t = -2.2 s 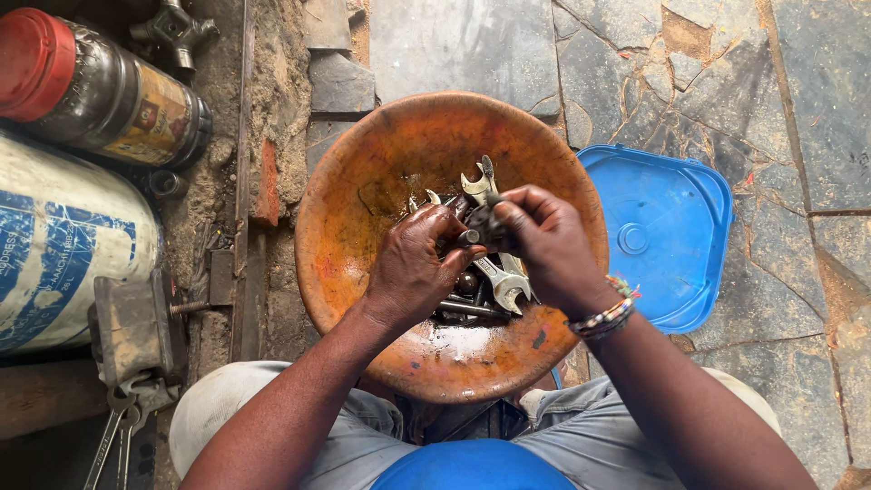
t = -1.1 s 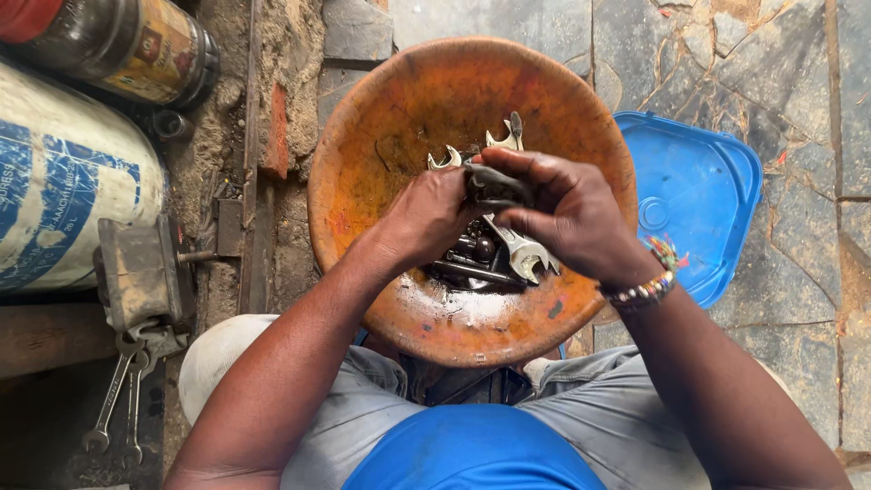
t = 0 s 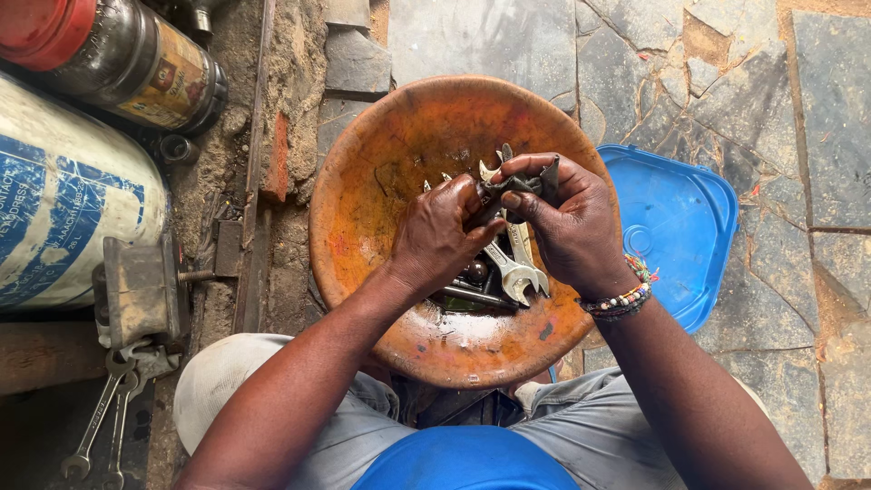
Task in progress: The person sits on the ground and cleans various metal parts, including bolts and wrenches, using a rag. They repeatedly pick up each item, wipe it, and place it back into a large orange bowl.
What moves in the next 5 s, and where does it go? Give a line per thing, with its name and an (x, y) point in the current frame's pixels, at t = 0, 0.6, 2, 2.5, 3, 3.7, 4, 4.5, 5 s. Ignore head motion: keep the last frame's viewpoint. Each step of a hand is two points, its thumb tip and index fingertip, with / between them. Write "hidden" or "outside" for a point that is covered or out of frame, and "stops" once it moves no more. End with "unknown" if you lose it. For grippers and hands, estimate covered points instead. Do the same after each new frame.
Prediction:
long dark steel bolt: (487, 203) (497, 213) (486, 232) (497, 257) (506, 226) (511, 233) (508, 234) (475, 194) (427, 164)
dark oily rag: (531, 184) (543, 181) (538, 186) (551, 191) (556, 182) (568, 177) (563, 180) (567, 171) (553, 190)
left hand: (497, 224)/(473, 210) (501, 235)/(483, 221) (497, 234)/(489, 233) (504, 249)/(517, 258) (509, 235)/(499, 205) (513, 247)/(514, 251) (519, 249)/(524, 245) (476, 209)/(474, 193) (437, 166)/(439, 175)
right hand: (511, 201)/(511, 173) (522, 192)/(523, 164) (511, 202)/(519, 172) (537, 196)/(522, 167) (534, 181)/(536, 160) (549, 175)/(548, 153) (537, 181)/(545, 156) (537, 175)/(544, 154) (519, 205)/(527, 190)

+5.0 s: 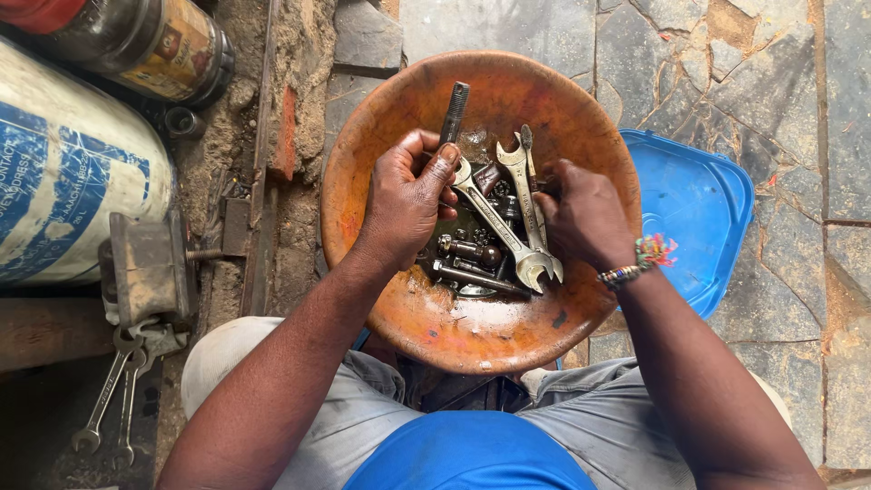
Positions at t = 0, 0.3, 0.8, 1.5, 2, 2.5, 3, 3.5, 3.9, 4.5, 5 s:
long dark steel bolt: (445, 147) (437, 196) (432, 207) (455, 247) (463, 250) (459, 259) (457, 260) (455, 262) (452, 256) (456, 261) (463, 254)
dark oily rag: (575, 177) (566, 188) (552, 203) hidden hidden hidden hidden hidden hidden hidden hidden
worn toothbrush: (529, 161) (531, 132) (516, 151) (489, 185) (514, 165) (508, 167) (509, 165) (517, 174) (517, 174) (540, 166) (526, 172)
left hand: (456, 149)/(457, 159) (442, 164)/(449, 175) (431, 163)/(446, 161) (470, 198)/(488, 189) (463, 191)/(482, 162) (465, 194)/(478, 165) (466, 200)/(483, 174) (462, 195)/(479, 170) (456, 194)/(475, 170) (465, 198)/(480, 171) (468, 191)/(486, 169)
right hand: (537, 192)/(545, 176) (533, 178)/(541, 173) (490, 244)/(465, 222) (521, 195)/(511, 188) (526, 183)/(520, 181) (516, 188)/(512, 181) (520, 191)/(514, 186) (522, 192)/(516, 184) (517, 197)/(512, 192) (525, 189)/(523, 181) (517, 198)/(509, 189)

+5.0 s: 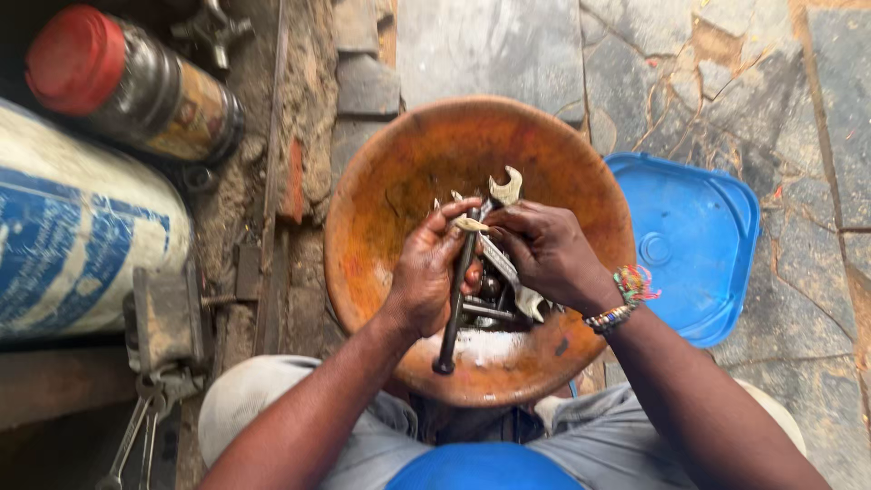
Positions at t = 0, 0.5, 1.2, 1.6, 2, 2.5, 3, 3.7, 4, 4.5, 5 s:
long dark steel bolt: (459, 290) (436, 281) (431, 280) (450, 298) (449, 299) (452, 291) (450, 299) (463, 309) (463, 303) (428, 272) (439, 282)
worn toothbrush: (480, 226) (494, 245) (482, 242) (487, 226) (495, 218) (471, 230) (496, 223) (522, 211) (518, 214) (553, 286) (481, 220)
left hand: (460, 231)/(476, 210) (428, 214)/(440, 189) (427, 216)/(435, 190) (441, 232)/(456, 212) (444, 229)/(459, 208) (448, 231)/(462, 207) (448, 230)/(463, 211) (465, 245)/(469, 244) (478, 253)/(464, 235) (427, 217)/(417, 206) (447, 233)/(439, 200)
right hand: (505, 235)/(497, 227) (503, 250)/(499, 247) (496, 249)/(489, 245) (503, 230)/(496, 225) (503, 224)/(496, 221) (498, 242)/(493, 237) (505, 230)/(502, 224) (493, 233)/(481, 227) (487, 229)/(482, 225) (481, 268)/(464, 255) (496, 235)/(484, 226)

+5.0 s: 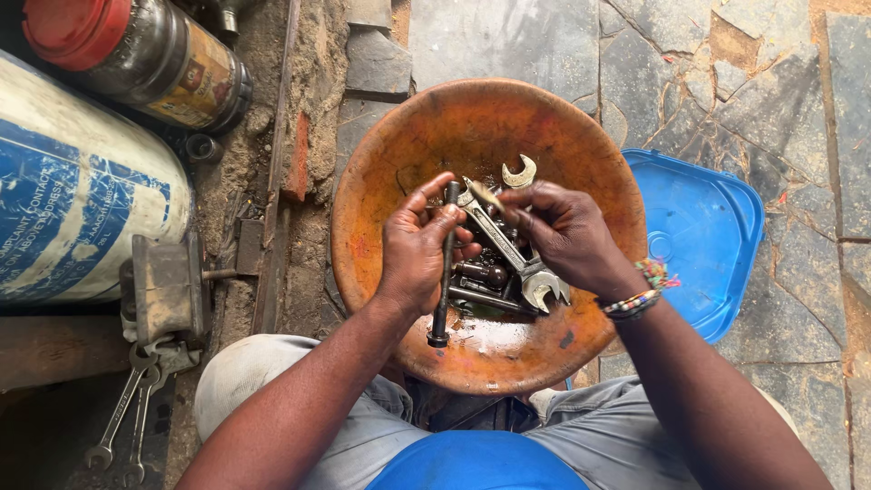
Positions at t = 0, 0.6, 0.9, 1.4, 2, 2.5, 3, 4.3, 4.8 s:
long dark steel bolt: (445, 263) (452, 279) (457, 270) (455, 274) (463, 287) (461, 281) (459, 285) (459, 275) (456, 273)
worn toothbrush: (493, 200) (490, 204) (484, 209) (506, 194) (498, 199) (509, 200) (500, 206) (498, 197) (513, 196)
left hand: (456, 213)/(449, 177) (459, 215)/(464, 186) (459, 210)/(470, 181) (456, 207)/(471, 184) (461, 216)/(477, 200) (459, 215)/(475, 195) (461, 211)/(474, 189) stops
right hand: (508, 217)/(495, 207) (515, 213)/(502, 202) (512, 222)/(501, 213) (516, 207)/(506, 199) (518, 208)/(509, 197) (528, 215)/(519, 204) (526, 216)/(512, 205) (521, 213)/(511, 199) (525, 209)/(519, 197)

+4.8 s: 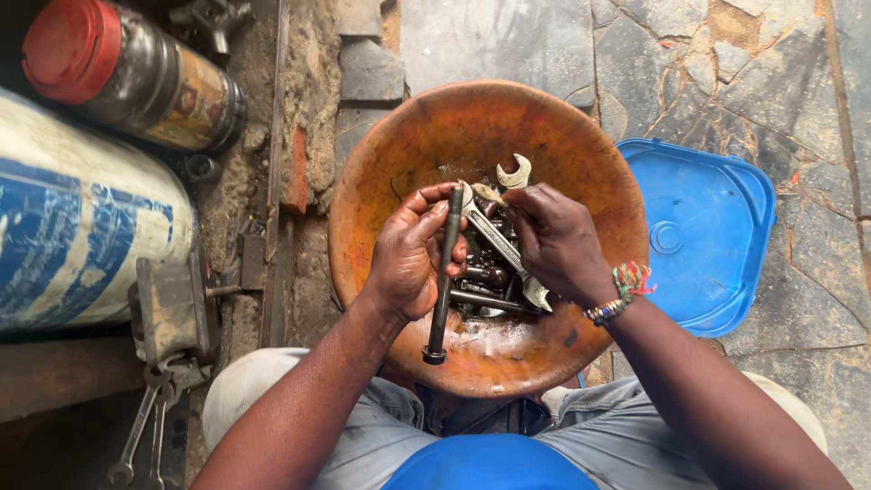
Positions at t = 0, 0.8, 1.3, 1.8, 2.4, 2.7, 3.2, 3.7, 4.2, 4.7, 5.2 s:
long dark steel bolt: (445, 275) (440, 223) (574, 146) (557, 160) (525, 153) (528, 148) (514, 152) (530, 136) (582, 118) (541, 139) (564, 134)
worn toothbrush: (495, 196) (510, 163) stops
small brown sandpaper piece: hidden (485, 199) (484, 203) (481, 191) (502, 217) (501, 214) (498, 214) (510, 222) (531, 227) (516, 224) (472, 200)
left hand: (440, 204)/(453, 189) (410, 176)/(418, 166) (493, 216)/(488, 206) (485, 192)/(480, 175) (521, 237)/(508, 214) (490, 223)/(488, 211) (497, 218)/(495, 210) (490, 228)/(505, 214) (508, 240)/(519, 229) (525, 243)/(519, 242) (482, 202)/(480, 202)
right hand: (510, 208)/(502, 196) (469, 276)/(458, 267) (590, 186)/(587, 190) (566, 199)/(566, 198) (526, 203)/(529, 195) (525, 203)/(526, 194) (512, 212)/(518, 201) (523, 201)/(536, 186) (553, 183)/(574, 168) (526, 201)/(542, 188) (543, 204)/(558, 189)

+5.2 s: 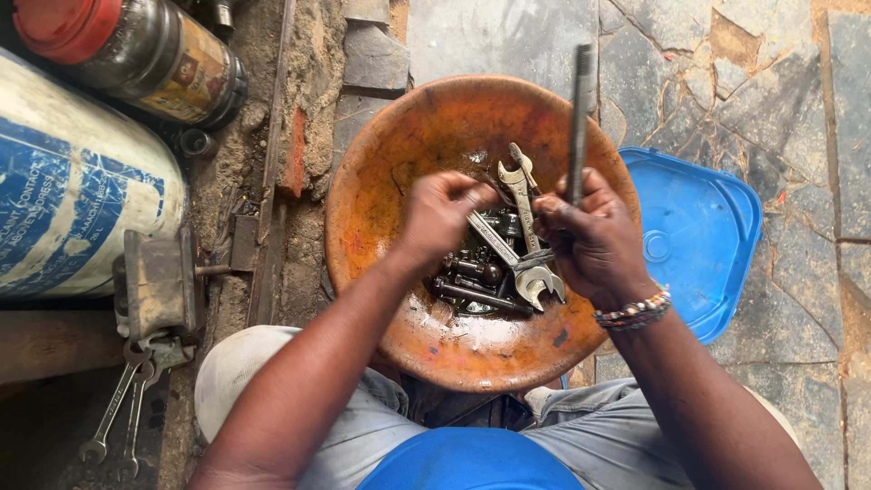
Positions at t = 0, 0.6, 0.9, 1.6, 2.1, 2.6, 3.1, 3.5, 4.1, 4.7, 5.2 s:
long dark steel bolt: (577, 132) (550, 162) (501, 162) (474, 176) (457, 165) (457, 180) (472, 188) (471, 172) (451, 150) (469, 179) (468, 164)
small brown sandpaper piece: (479, 192) (448, 159) (495, 188) (492, 188) (457, 151) (443, 146) (445, 143) (465, 157) (492, 184) (470, 171) (503, 187)
left hand: (488, 195)/(486, 195) (444, 151)/(440, 156) (473, 179)/(488, 183) (481, 179)/(497, 178) (448, 143)/(461, 154) (443, 133)/(460, 143) (445, 140)/(460, 144) (462, 152)/(484, 164) (476, 172)/(500, 176) (466, 162)/(481, 170) (495, 178)/(518, 173)
right hand: (551, 201)/(566, 187) (559, 195)/(573, 207) (514, 207)/(515, 220) (492, 232)/(497, 213) (481, 225)/(495, 231) (493, 234)/(509, 238) (501, 240)/(515, 258) (499, 232)/(514, 239) (515, 222)/(512, 261) (505, 236)/(523, 228) (506, 223)/(513, 215)

